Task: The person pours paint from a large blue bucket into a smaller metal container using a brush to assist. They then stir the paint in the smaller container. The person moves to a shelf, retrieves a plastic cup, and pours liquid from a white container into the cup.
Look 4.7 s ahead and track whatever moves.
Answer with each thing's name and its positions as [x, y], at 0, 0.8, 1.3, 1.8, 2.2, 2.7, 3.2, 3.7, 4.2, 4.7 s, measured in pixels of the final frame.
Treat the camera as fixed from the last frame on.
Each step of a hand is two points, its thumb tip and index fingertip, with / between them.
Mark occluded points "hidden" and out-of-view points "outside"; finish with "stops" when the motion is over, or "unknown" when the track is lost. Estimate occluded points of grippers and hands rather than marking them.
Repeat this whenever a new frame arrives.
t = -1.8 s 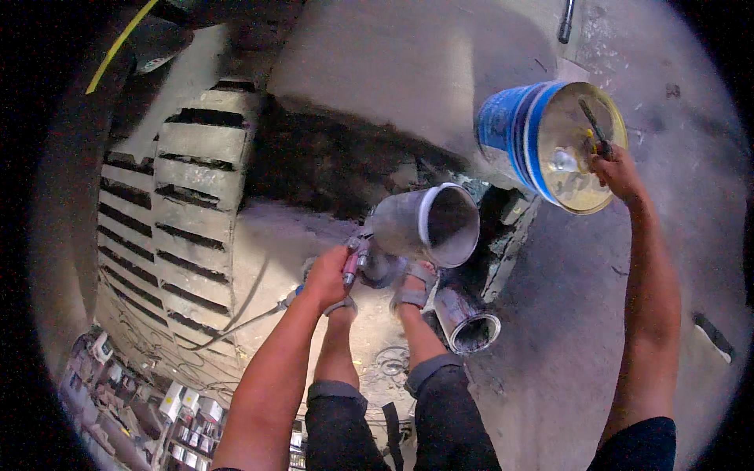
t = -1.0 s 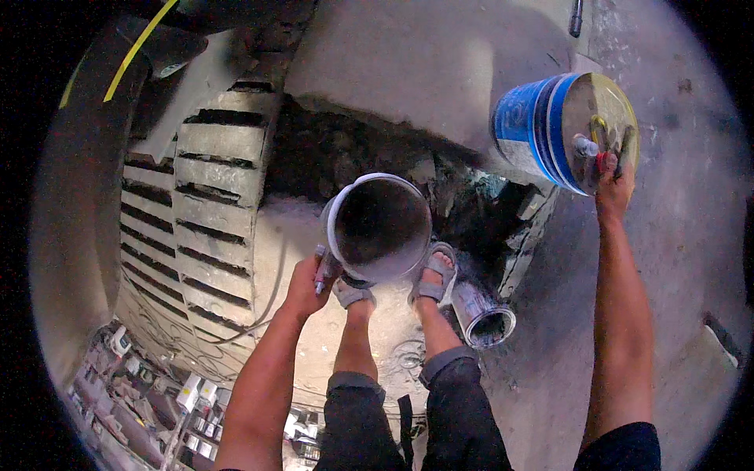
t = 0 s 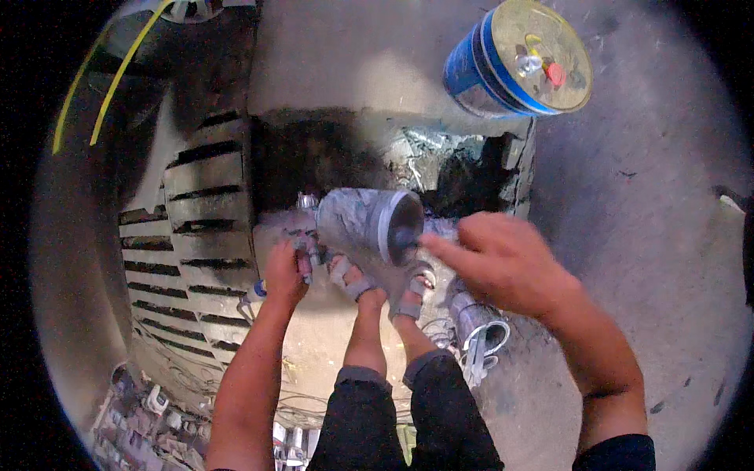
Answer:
paint spray gun with cup: [351, 226] [382, 239] [382, 247] [384, 247] [388, 252] [377, 244] [376, 250] [386, 256] [390, 265] [367, 255]
wooden-handled paintbrush: [418, 241] [476, 295] [470, 292] [463, 264] [444, 268] [477, 268] [462, 306] [451, 294] [440, 271] [476, 288]
round black spray cup lid: hidden hidden hidden [351, 275] [352, 279] [344, 278] [342, 285] [347, 301] [350, 304] [333, 287]
left hand: [301, 256]/[304, 245] [329, 262]/[331, 253] [326, 270]/[329, 260] [333, 284]/[332, 270] [335, 291]/[336, 271] [323, 284]/[324, 271] [325, 281]/[323, 277] [335, 292]/[331, 282] [335, 299]/[335, 288] [314, 286]/[317, 273]
right hand: [461, 257]/[434, 236] [508, 302]/[500, 288] [495, 300]/[491, 285] [476, 283]/[475, 269] [446, 279]/[442, 270] [509, 286]/[504, 274] [499, 308]/[495, 298] [493, 307]/[483, 293] [470, 289]/[457, 275] [504, 307]/[492, 296]

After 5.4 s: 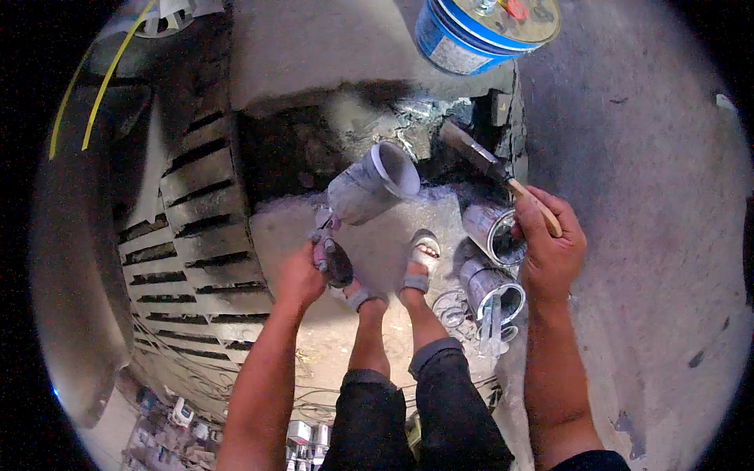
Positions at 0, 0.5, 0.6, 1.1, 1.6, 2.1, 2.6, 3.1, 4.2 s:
paint spray gun with cup: [359, 197] [352, 200] [350, 203] [347, 219] [354, 220] [396, 244] [389, 260] [375, 248] [327, 243]
wooden-handled paintbrush: [497, 172] [468, 181] [439, 185] [474, 154] [497, 150] [452, 183] [492, 162] [483, 174] [476, 229]
round black spray cup lid: [337, 265] [357, 288] [356, 293] [351, 323] [353, 326] [347, 295] [341, 287] [335, 279] [370, 301]
left hand: [322, 260]/[315, 254] [342, 276]/[337, 273] [339, 282]/[335, 279] [335, 298]/[329, 297] [334, 301]/[332, 297] [335, 282]/[331, 274] [321, 285]/[322, 271] [312, 274]/[317, 260] [327, 296]/[328, 284]
right hand: [519, 202]/[522, 193] [476, 190]/[473, 188] [471, 184]/[469, 181] [496, 150]/[488, 152] [527, 139]/[522, 141] [457, 189]/[466, 178] [488, 134]/[496, 137] [504, 140]/[510, 153] [467, 241]/[466, 231]

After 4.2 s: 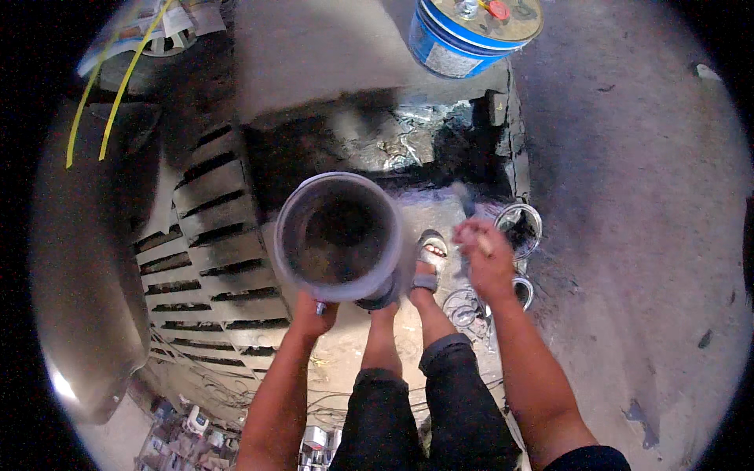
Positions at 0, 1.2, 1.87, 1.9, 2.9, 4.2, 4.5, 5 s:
paint spray gun with cup: [337, 244] [314, 215] [327, 246] [327, 245] [294, 223] [302, 192] [304, 187] [302, 183]
wooden-handled paintbrush: [474, 221] [477, 250] [458, 192] [457, 192] [436, 205] [385, 274] [389, 272] [421, 261]
round black spray cup lid: [379, 297] [436, 249] [408, 204] [405, 203] [386, 218] [370, 243] [372, 249] [372, 254]
left hand: [338, 294]/[339, 282] [342, 265]/[331, 259] [317, 312]/[318, 301] [316, 313]/[317, 302] [338, 286]/[337, 285] [344, 260]/[338, 258] stops
right hand: [466, 233]/[464, 225] [456, 261]/[465, 250] [433, 216]/[443, 201] [430, 216]/[441, 201] [412, 228]/[421, 212] [384, 269]/[386, 264] [387, 274]/[389, 267] [414, 275]/[420, 270]

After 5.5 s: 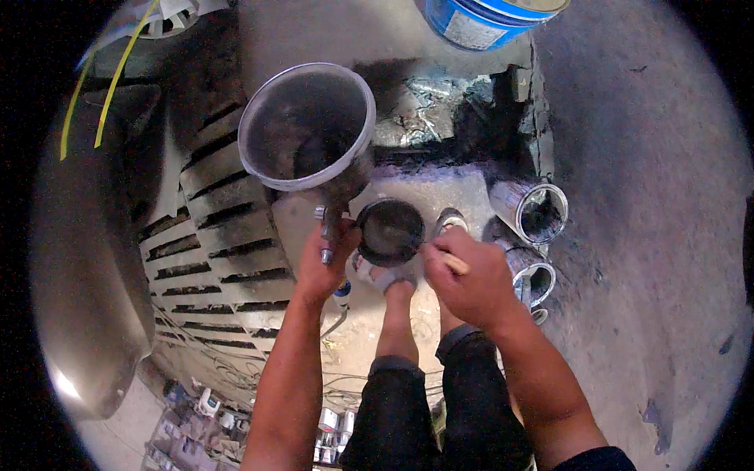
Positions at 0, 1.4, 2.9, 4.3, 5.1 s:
paint spray gun with cup: [317, 151] [332, 140] [331, 142] [263, 163] [309, 217]
wooden-handled paintbrush: [434, 252] [411, 282] [423, 238] [475, 123] [520, 281]
round black spray cup lid: [390, 232] [393, 246] [394, 236] [359, 223] [478, 257]
left hand: [355, 237]/[351, 233] [361, 233]/[358, 232] [362, 230]/[357, 228] [331, 226]/[329, 227] [365, 268]/[361, 271]
right hand: [420, 254]/[428, 251] [408, 289]/[420, 275] [416, 247]/[426, 240] [505, 130]/[497, 133] [502, 278]/[509, 268]

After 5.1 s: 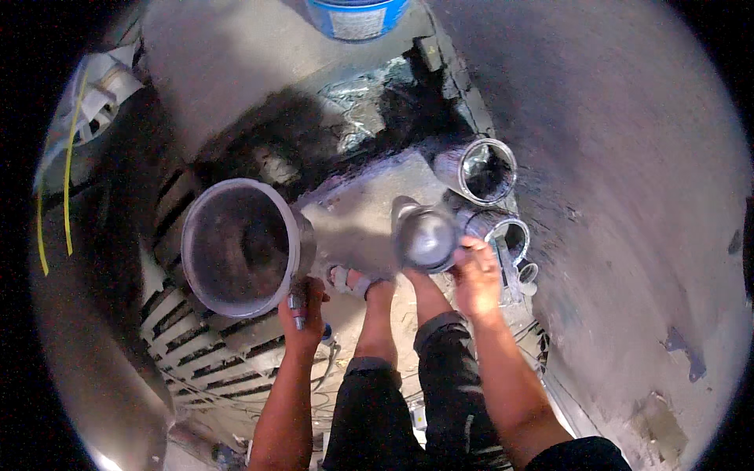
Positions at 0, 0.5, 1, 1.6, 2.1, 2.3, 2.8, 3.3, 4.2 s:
paint spray gun with cup: [256, 252] [260, 231] [255, 197] [307, 202] [428, 183] [428, 186] [350, 225] [304, 264] [319, 266]
wooden-handled paintbrush: [481, 250] [532, 165] [551, 190] [560, 235] [547, 320] [549, 322] [516, 307] [420, 247] [475, 68]
round black spray cup lid: [429, 239] [511, 176] [522, 196] [520, 229] [512, 300] [512, 309] [475, 303] [401, 262] [409, 260]
left hand: [318, 284]/[319, 287] [321, 274]/[306, 268] [305, 244]/[295, 239] [333, 272]/[324, 258] [403, 247]/[387, 229] [401, 248]/[388, 231] [347, 289]/[345, 280] [326, 296]/[324, 294] [365, 411]/[361, 411]
right hand: [459, 252]/[466, 240] [514, 195]/[518, 182] [524, 219]/[531, 207] [523, 251]/[536, 245] [520, 325]/[532, 325] [520, 333]/[531, 331] [487, 327]/[499, 320] [414, 270]/[412, 261] [468, 128]/[480, 82]

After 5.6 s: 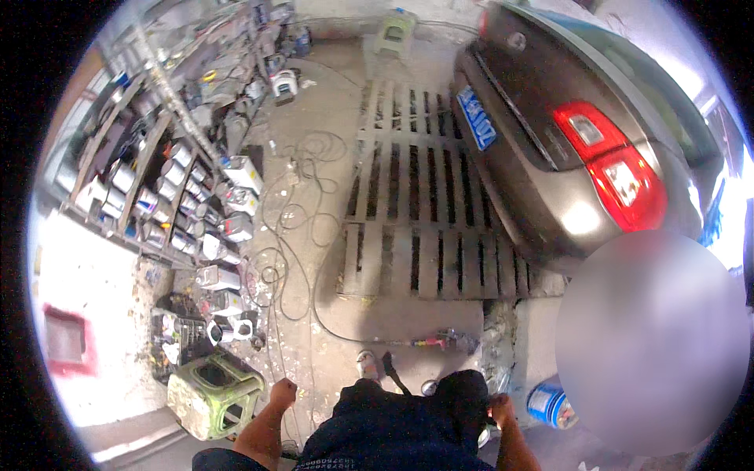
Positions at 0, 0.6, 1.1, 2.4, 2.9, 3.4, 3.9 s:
clear plastic bag: hidden hidden [160, 40] [160, 40] [160, 40] [165, 32] outside
left hand: [295, 390]/[294, 388] [286, 334]/[286, 344] [275, 274]/[276, 276] [211, 63]/[207, 64] [164, 40]/[152, 45] [167, 40]/[157, 32] [215, 8]/outside
right hand: [489, 401]/[488, 402] [472, 339]/[467, 341] [431, 183]/[429, 186] [349, 68]/[354, 67] [330, 67]/[334, 70] [316, 57]/[317, 60] outside

